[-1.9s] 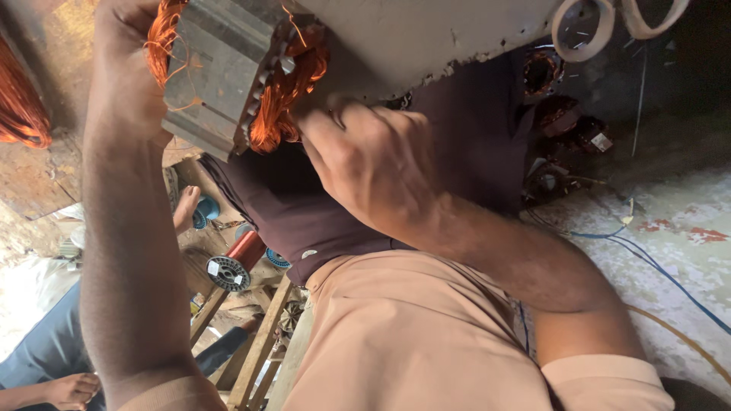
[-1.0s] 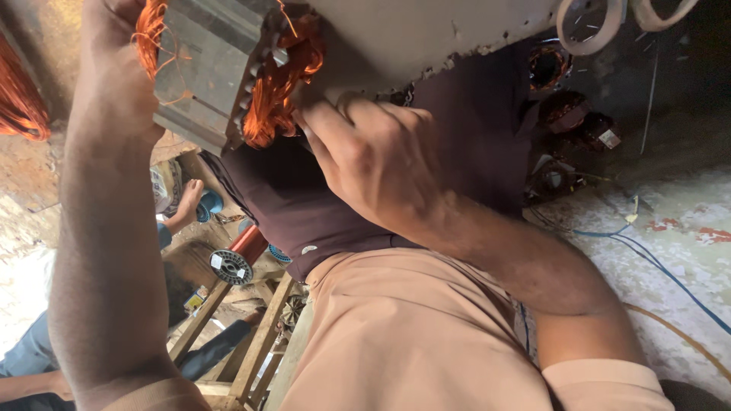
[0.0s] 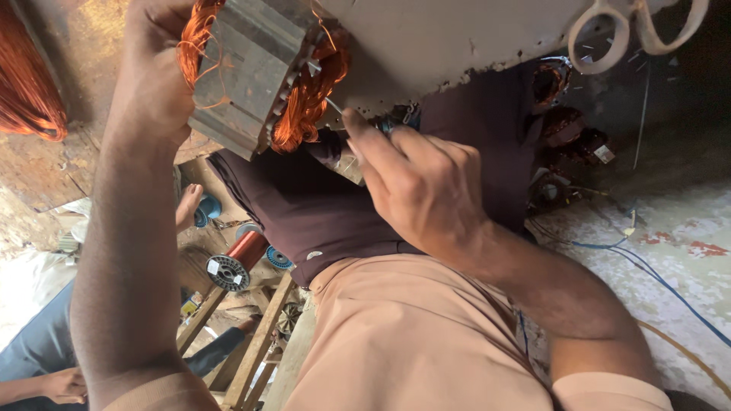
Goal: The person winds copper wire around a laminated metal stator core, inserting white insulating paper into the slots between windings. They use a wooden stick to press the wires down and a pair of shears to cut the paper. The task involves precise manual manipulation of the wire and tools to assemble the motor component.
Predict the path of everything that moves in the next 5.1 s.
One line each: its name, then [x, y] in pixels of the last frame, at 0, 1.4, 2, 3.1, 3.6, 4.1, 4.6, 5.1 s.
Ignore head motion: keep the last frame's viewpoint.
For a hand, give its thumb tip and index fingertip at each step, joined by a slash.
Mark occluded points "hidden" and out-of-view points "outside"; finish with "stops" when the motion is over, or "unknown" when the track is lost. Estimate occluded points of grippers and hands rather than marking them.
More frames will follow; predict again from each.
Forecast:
stator core with copper windings: [257, 71] [264, 72] [263, 80] [271, 77] [267, 66] [264, 71] [258, 70] [258, 74]
red-handled screwdriver: [354, 120] [324, 164] [377, 153] [385, 113] [338, 111] [334, 103] [327, 137] [319, 170]
left hand: [238, 38]/[243, 23] [248, 51]/[254, 27] [242, 44]/[248, 25] [239, 71]/[259, 51] [241, 66]/[244, 34] [243, 74]/[245, 41] [244, 49]/[240, 31] [249, 50]/[245, 30]
right hand: [357, 148]/[345, 108] [332, 130]/[322, 115] [349, 127]/[343, 117] [331, 110]/[354, 103] [321, 119]/[351, 119] [320, 125]/[342, 114] [324, 117]/[342, 110] [326, 134]/[313, 123]

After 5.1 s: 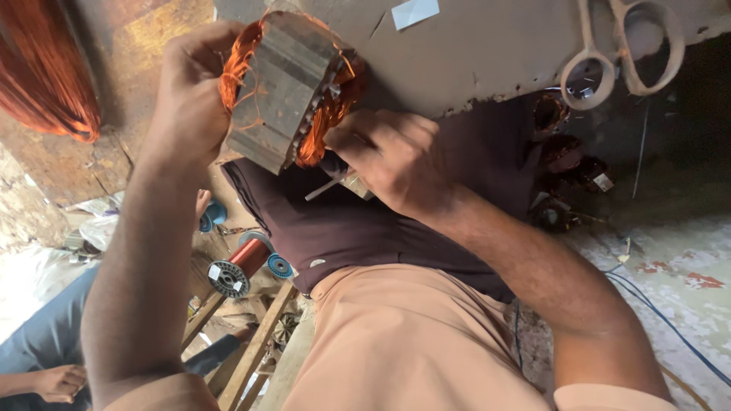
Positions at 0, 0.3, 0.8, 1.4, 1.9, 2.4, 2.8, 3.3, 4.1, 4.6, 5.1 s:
red-handled screwdriver: [337, 183] [336, 178] [331, 186] [333, 179] [340, 177] [401, 50] outside stops
large metal shears: [612, 39] [612, 39] [612, 39] [612, 39] [612, 39] [612, 39] [612, 39] [612, 39] [585, 95] [486, 145] [483, 119]
white insulating paper piece: [415, 11] [415, 11] [415, 11] [415, 11] [415, 11] [415, 11] [394, 62] [441, 135] [469, 73] [485, 24] [482, 28]
left hand: [276, 68]/[273, 49] [280, 68]/[278, 48] [268, 53]/[270, 34] [278, 64]/[280, 39] [292, 74]/[293, 54] [274, 66]/[273, 27] [191, 160]/[191, 165] [412, 179]/[392, 116] [485, 86]/[476, 66] [487, 31]/outside [484, 24]/outside
right hand: [343, 148]/[332, 138] [346, 148]/[335, 134] [337, 150]/[332, 140] [345, 148]/[336, 135] [336, 137]/[339, 131] outside [363, 127]/[377, 57] [430, 156]/[441, 118] [509, 146]/[535, 121] [436, 202]/[448, 173] [431, 174]/[454, 152]

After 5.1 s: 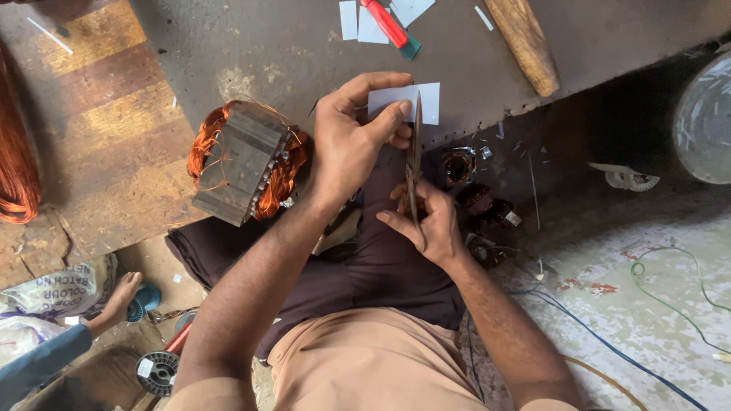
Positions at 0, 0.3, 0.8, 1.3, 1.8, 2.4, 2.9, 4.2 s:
large metal shears: [415, 169] [415, 168] [414, 165] [418, 160] [407, 182] [409, 171] [411, 176] [420, 171]
white insulating paper piece: [403, 104] [403, 105] [390, 102] [399, 113] [402, 105] [396, 108] [417, 115] [405, 127]
left hand: [405, 103]/[407, 79] [405, 105]/[408, 82] [403, 105]/[403, 80] [409, 112]/[403, 81] [400, 116]/[397, 75] [400, 118]/[398, 76] [408, 125]/[400, 110] [407, 154]/[405, 103]
right hand: [380, 217]/[396, 198] [382, 216]/[396, 200] [384, 216]/[400, 211] [386, 214]/[397, 204] [373, 232]/[385, 202] [377, 221]/[393, 215] [381, 221]/[391, 213] [386, 224]/[396, 208]

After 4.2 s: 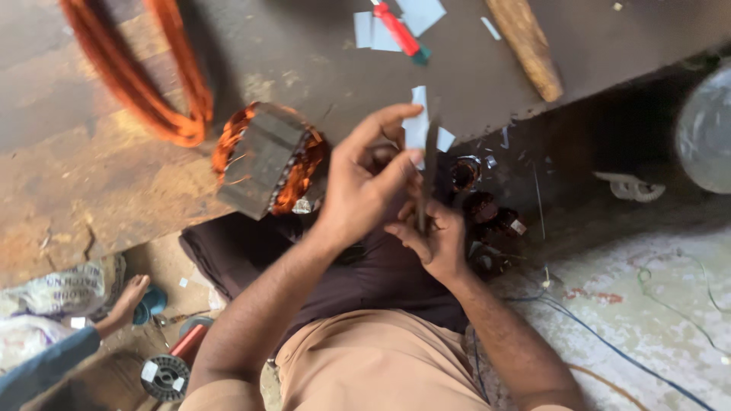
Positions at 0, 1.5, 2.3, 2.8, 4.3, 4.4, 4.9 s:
large metal shears: [427, 177] [404, 190] [398, 198] [420, 165] [514, 136] stops
white insulating paper piece: [415, 135] [265, 222] [271, 262] [375, 249] [394, 269] [388, 287] [348, 189]
left hand: [417, 157]/[417, 111] [271, 231]/[251, 202] [284, 260]/[270, 242] [387, 255]/[387, 239] [388, 271]/[384, 264] [379, 289]/[371, 278] [257, 139]/[246, 134]
right hand: [393, 228]/[402, 213] [395, 212]/[409, 210] [392, 232]/[404, 225] [430, 199]/[450, 149] [401, 274]/[405, 263] [395, 287]/[399, 277] [355, 196]/[360, 191]

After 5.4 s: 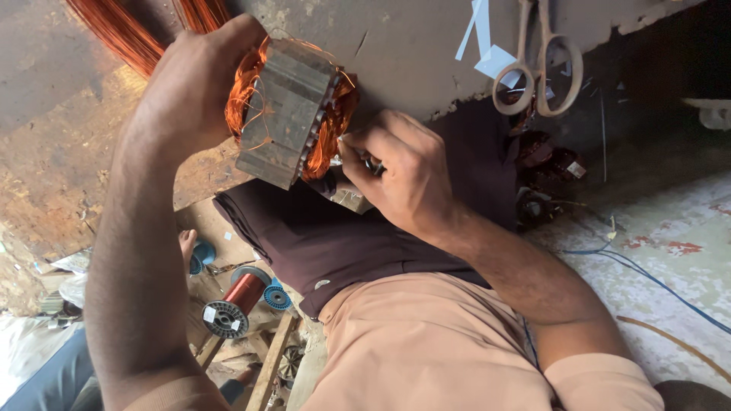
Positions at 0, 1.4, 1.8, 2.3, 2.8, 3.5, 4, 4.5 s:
stator core with copper windings: [288, 112] [285, 113] [284, 112] [289, 113] [284, 123] [271, 117] [289, 114] [318, 100]
left hand: [256, 90]/[261, 43] [284, 97]/[287, 76] [277, 97]/[285, 67] [275, 105]/[282, 75] [280, 88]/[281, 70] [246, 98]/[245, 82] [257, 102]/[255, 81] unknown
right hand: [346, 152]/[356, 145] [339, 143]/[351, 139] [334, 144]/[346, 140] [356, 139]/[328, 135] [348, 132]/[325, 132] [350, 148]/[335, 138] [369, 139]/[348, 129] [331, 170]/[330, 159]

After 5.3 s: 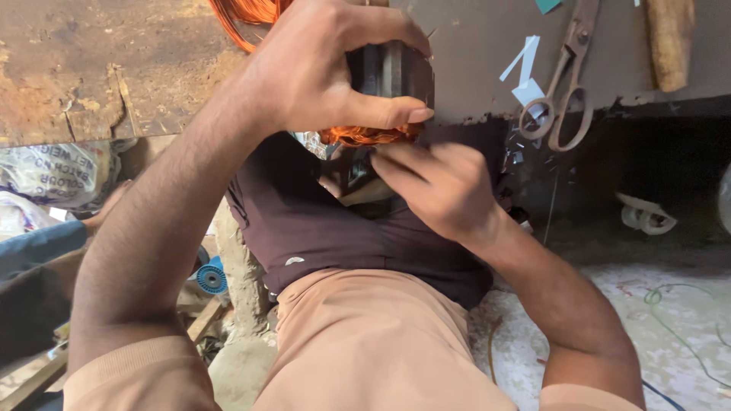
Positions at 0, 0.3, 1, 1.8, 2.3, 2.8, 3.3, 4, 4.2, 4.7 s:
stator core with copper windings: [386, 82] [363, 93] [366, 59] [378, 59] [372, 60] [373, 64] [381, 54] [374, 94] [378, 87] [374, 87]
left hand: [413, 124]/[412, 55] [388, 143]/[423, 36] [389, 94]/[385, 24] [417, 96]/[406, 25] [411, 101]/[403, 29] [409, 101]/[404, 27] [427, 74]/outside [379, 146]/[345, 104] [375, 136]/[347, 104] [295, 74]/outside
right hand: [397, 173]/[382, 152] [433, 115]/[429, 61] [375, 128]/[360, 115] [349, 127]/[363, 113] [379, 133]/[362, 120] [374, 141]/[363, 122] [393, 137]/[396, 105] [398, 142]/[411, 106] [403, 137]/[422, 103] [511, 72]/outside

